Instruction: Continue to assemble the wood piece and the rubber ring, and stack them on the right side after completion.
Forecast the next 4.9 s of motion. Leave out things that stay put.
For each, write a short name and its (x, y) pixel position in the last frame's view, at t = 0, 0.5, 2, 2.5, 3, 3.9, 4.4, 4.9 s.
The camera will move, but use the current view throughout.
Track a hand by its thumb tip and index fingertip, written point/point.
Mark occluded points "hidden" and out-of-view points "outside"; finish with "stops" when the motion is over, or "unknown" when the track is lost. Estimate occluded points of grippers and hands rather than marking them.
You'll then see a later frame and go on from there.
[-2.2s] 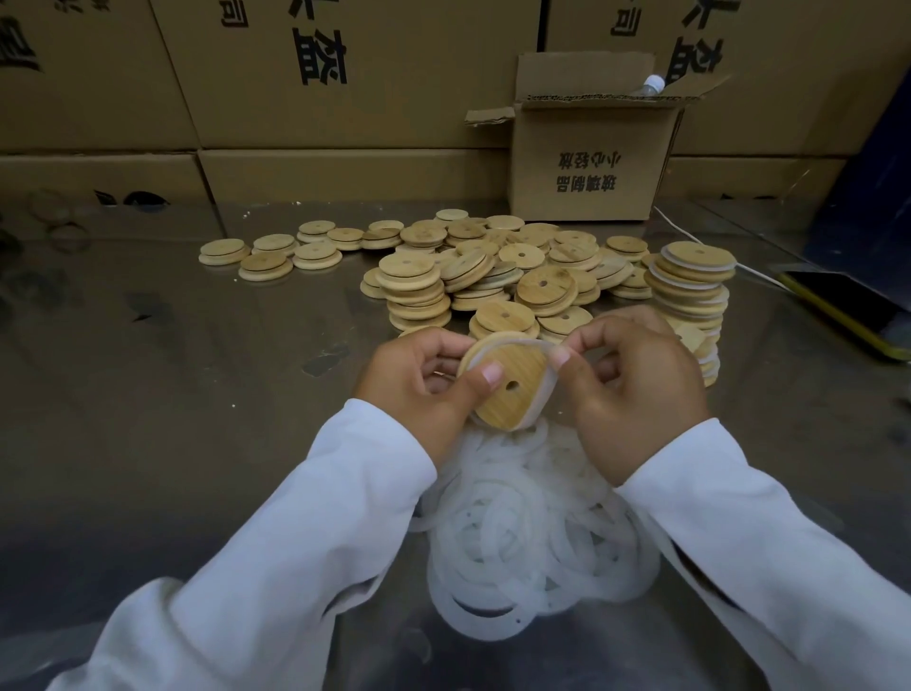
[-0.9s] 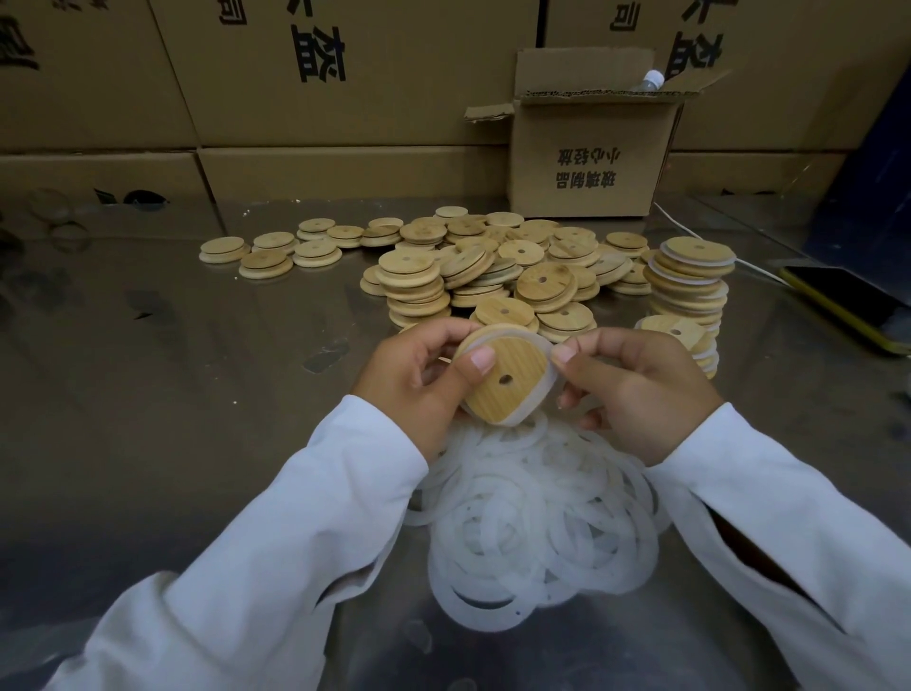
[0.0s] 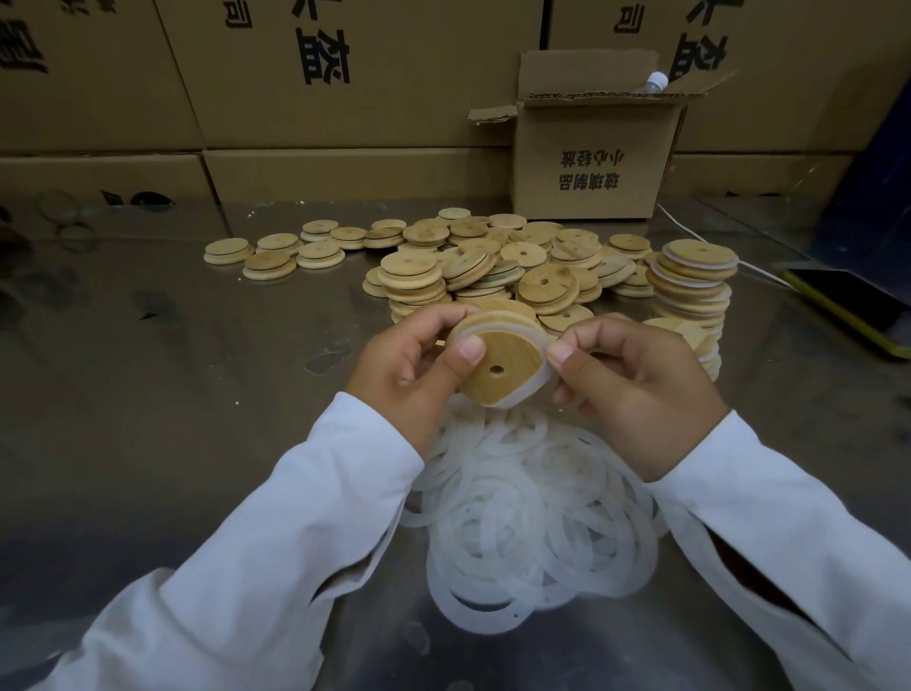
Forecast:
round wooden lid: (497, 360) (495, 364) (503, 353) (484, 388) (480, 370) (481, 377) (479, 379) (473, 372)
translucent white rubber ring: (503, 363) (495, 364) (503, 353) (486, 388) (482, 368) (483, 374) (480, 375) (474, 370)
left hand: (489, 331)/(498, 314) (482, 343)/(492, 328) (493, 355)/(477, 332) (504, 357)/(510, 350) (506, 348)/(501, 332) (514, 356)/(500, 339) (492, 354)/(496, 335) (480, 352)/(492, 331)
right hand: (542, 342)/(543, 364) (527, 345)/(536, 346) (532, 342)/(539, 336) (518, 353)/(519, 352) (525, 339)/(529, 343) (523, 368)/(517, 352) (524, 364)/(538, 337) (527, 352)/(532, 320)

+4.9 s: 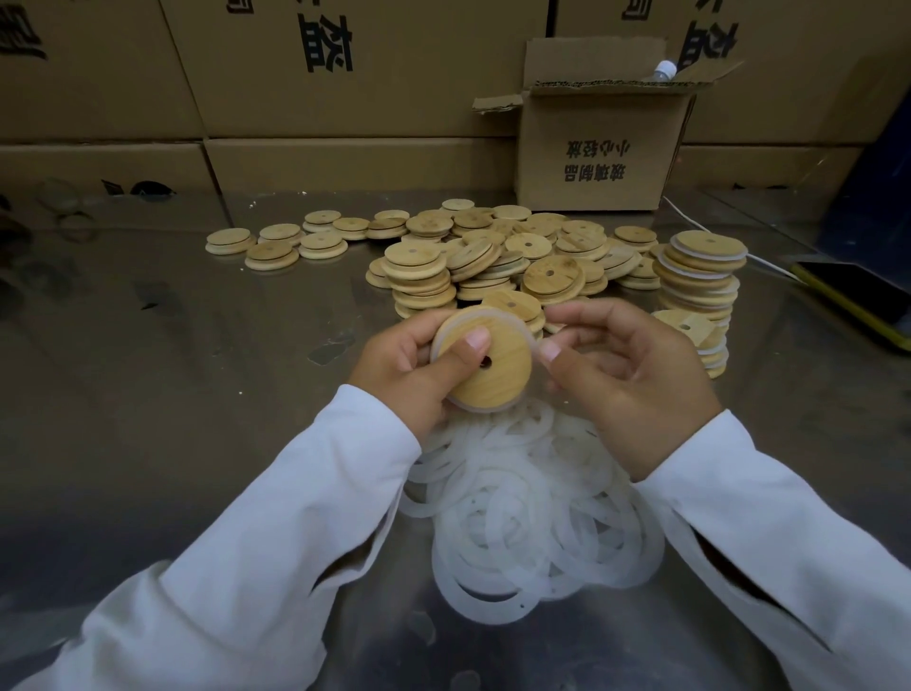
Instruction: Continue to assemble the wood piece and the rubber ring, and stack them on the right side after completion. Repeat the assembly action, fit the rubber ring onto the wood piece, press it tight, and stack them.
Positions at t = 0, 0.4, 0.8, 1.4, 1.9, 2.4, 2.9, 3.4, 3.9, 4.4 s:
round wooden lid: (483, 360) (476, 335) (473, 331) (486, 354) (533, 341) (696, 308) stops
translucent white rubber ring: (483, 359) (475, 333) (473, 331) (486, 352) (532, 346) (692, 317) stops
round wooden lid: (431, 329) (431, 329) (431, 329) (431, 329) (431, 329) (431, 329) (438, 334) (540, 322) (505, 342) (462, 337)
left hand: (487, 342)/(499, 321) (475, 332)/(474, 314) (481, 331)/(468, 309) (515, 349)/(490, 326) (474, 321)/(479, 310) (429, 325)/(422, 303) (449, 352)/(420, 297) (564, 372)/(536, 270) (510, 329)/(514, 329) (460, 306)/(473, 316)
right hand: (535, 342)/(540, 310) (506, 369)/(511, 285) (511, 365)/(507, 308) (534, 333)/(546, 319) (567, 318)/(564, 332) (723, 299)/(708, 333) (683, 276)/(681, 291) (581, 289)/(550, 318) (538, 323)/(528, 334) (522, 391)/(532, 407)

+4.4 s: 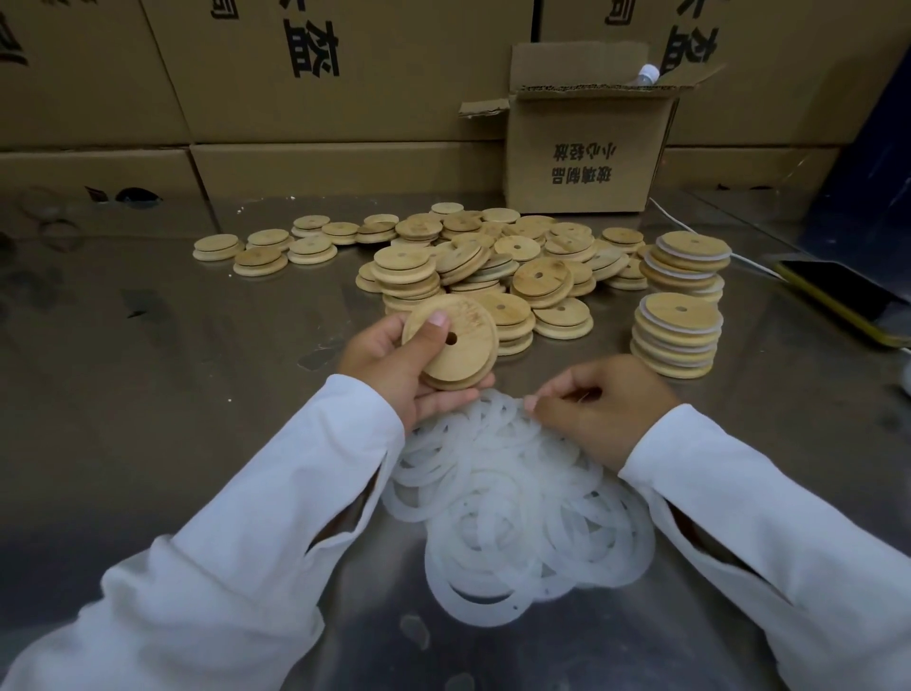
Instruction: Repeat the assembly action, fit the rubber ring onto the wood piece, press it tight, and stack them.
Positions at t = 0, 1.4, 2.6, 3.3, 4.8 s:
round wooden lid: (450, 341) (505, 369) (508, 361) (503, 343) (486, 372)
translucent white rubber ring: hidden (502, 369) (511, 353) (501, 340) (488, 372)
left hand: (449, 309)/(463, 319) (498, 338)/(522, 330) (493, 331)/(521, 329) (490, 331)/(506, 317) (496, 335)/(500, 325)
right hand: (513, 392)/(522, 409) (521, 335)/(527, 336) (557, 333)/(536, 350) (545, 322)/(545, 329) (508, 347)/(526, 330)

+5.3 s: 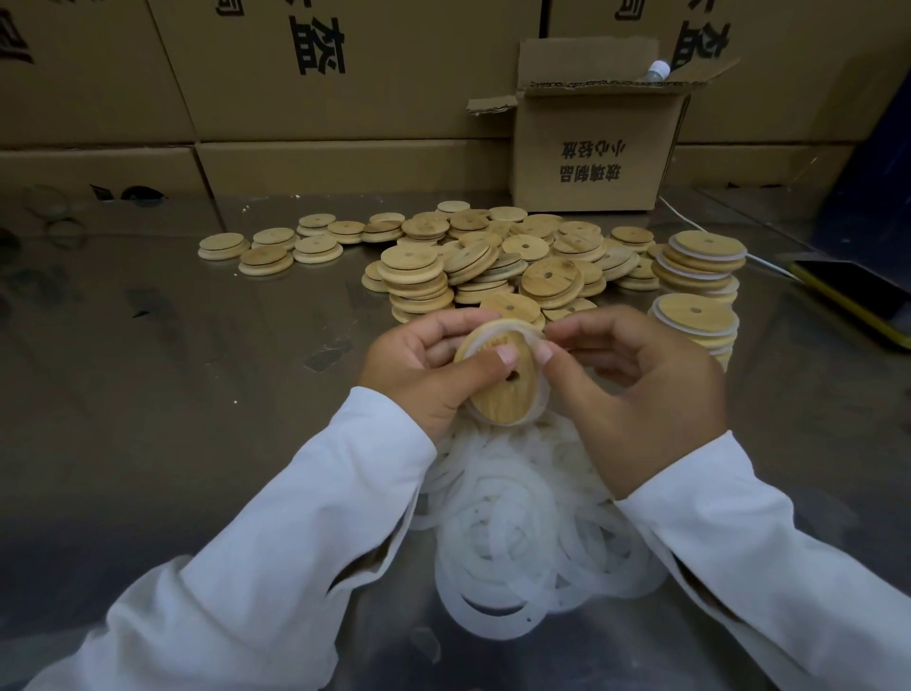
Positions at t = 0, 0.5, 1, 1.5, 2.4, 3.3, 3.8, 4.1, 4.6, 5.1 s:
left hand: (515, 357)/(506, 318) (528, 363)/(537, 346) (515, 345)/(524, 328) (518, 349)/(521, 334) (528, 347)/(526, 326) (505, 347)/(518, 327) (519, 345)/(522, 315) (504, 340)/(510, 312) stops
right hand: (533, 340)/(536, 334) (534, 349)/(537, 355) (547, 330)/(549, 341) (536, 346)/(540, 352) (541, 338)/(548, 347) (525, 351)/(533, 365) (543, 334)/(551, 349) (539, 344)/(537, 344) (543, 348)/(543, 344) (538, 356)/(536, 353)

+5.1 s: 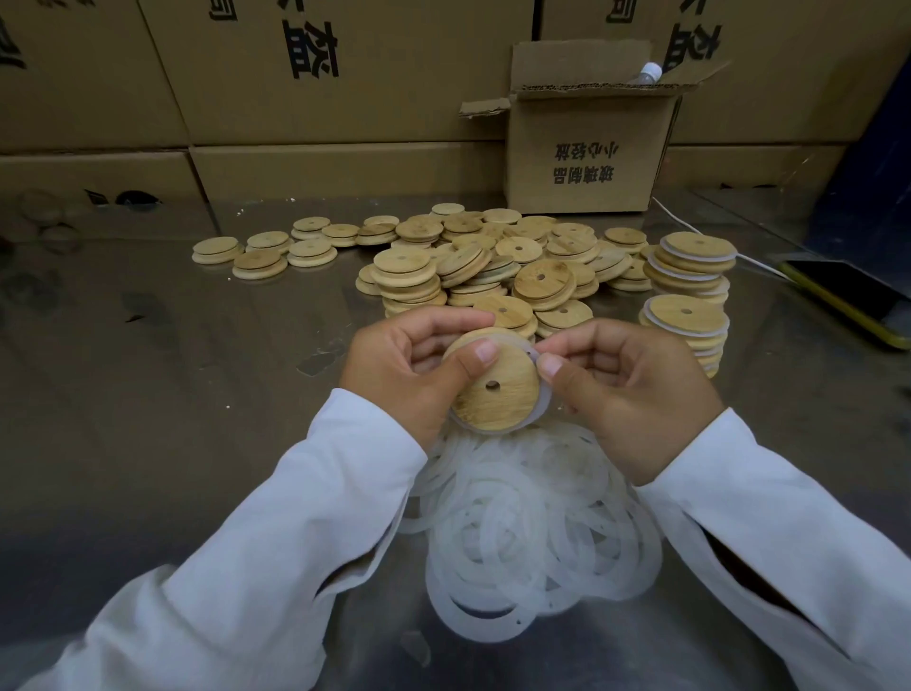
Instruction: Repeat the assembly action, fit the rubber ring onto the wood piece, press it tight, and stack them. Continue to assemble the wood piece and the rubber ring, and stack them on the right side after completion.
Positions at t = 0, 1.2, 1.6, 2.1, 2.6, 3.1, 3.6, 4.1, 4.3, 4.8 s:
round wooden lid: (492, 382) (670, 271) (697, 291) stops
translucent white rubber ring: (498, 382) (670, 278) (696, 298) stops
round wooden lid: (503, 311) (503, 311) (503, 311) (503, 311) (516, 324) (555, 347) (507, 363) (452, 320) (455, 324) (437, 332)
left hand: (495, 344)/(499, 318) (457, 313)/(439, 295) (454, 310)/(432, 298) (474, 302)/(467, 282) (535, 331)/(497, 272) (569, 375)/(574, 256) (503, 345)/(497, 367) (441, 304)/(457, 324) (444, 307)/(460, 322) (428, 312)/(447, 319)
right hand: (528, 358)/(525, 356) (702, 263)/(705, 268) (715, 291)/(713, 302) (592, 333)/(594, 319) (575, 344)/(580, 324) (551, 319)/(544, 325) (517, 348)/(511, 337) (511, 389)/(518, 416) (501, 392)/(504, 414) (541, 324)/(537, 335)

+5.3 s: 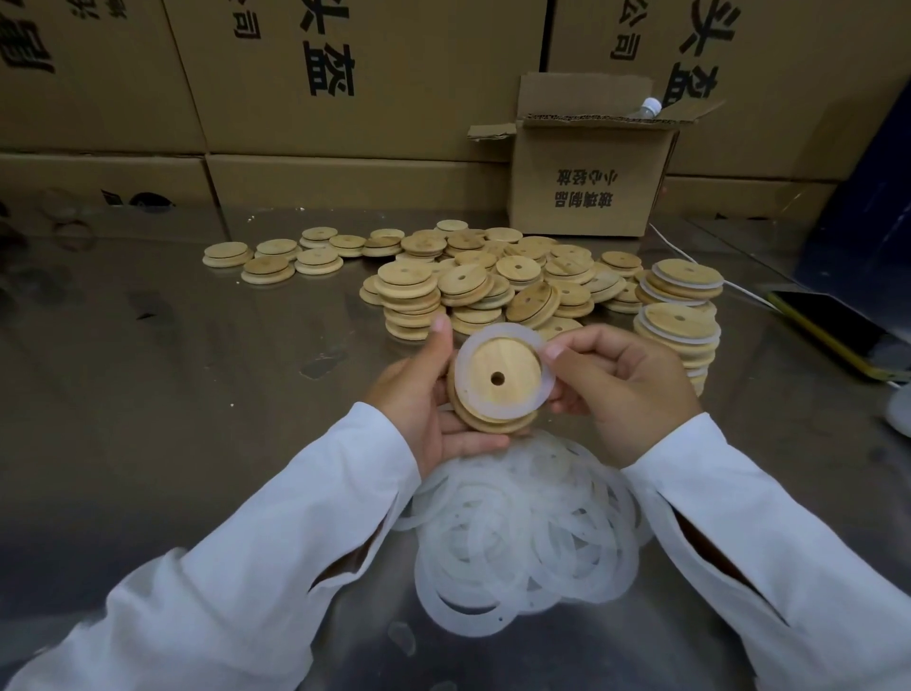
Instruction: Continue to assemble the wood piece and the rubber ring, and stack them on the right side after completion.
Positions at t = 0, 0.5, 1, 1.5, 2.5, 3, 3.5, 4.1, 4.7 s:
round wooden lid: (497, 380) (504, 384) (509, 389) (500, 390) (502, 388) (489, 395) (490, 368) (487, 388) (505, 397)
translucent white rubber ring: (504, 372) (507, 376) (510, 378) (509, 375) (505, 388) (490, 395) (493, 375) (490, 389) (504, 397)
left hand: (457, 315)/(501, 354) (477, 345)/(509, 355) (475, 347)/(513, 357) (474, 348)/(499, 363) (505, 351)/(501, 340) (515, 371)/(507, 358) (518, 359)/(506, 337) (507, 364)/(494, 364) (505, 381)/(509, 373)
right hand: (540, 347)/(538, 353) (538, 344)/(538, 354) (539, 344)/(540, 353) (541, 347)/(537, 360) (531, 352)/(540, 356) (514, 364)/(520, 366) (526, 352)/(535, 362) (516, 363)/(540, 334) (516, 363)/(527, 368)

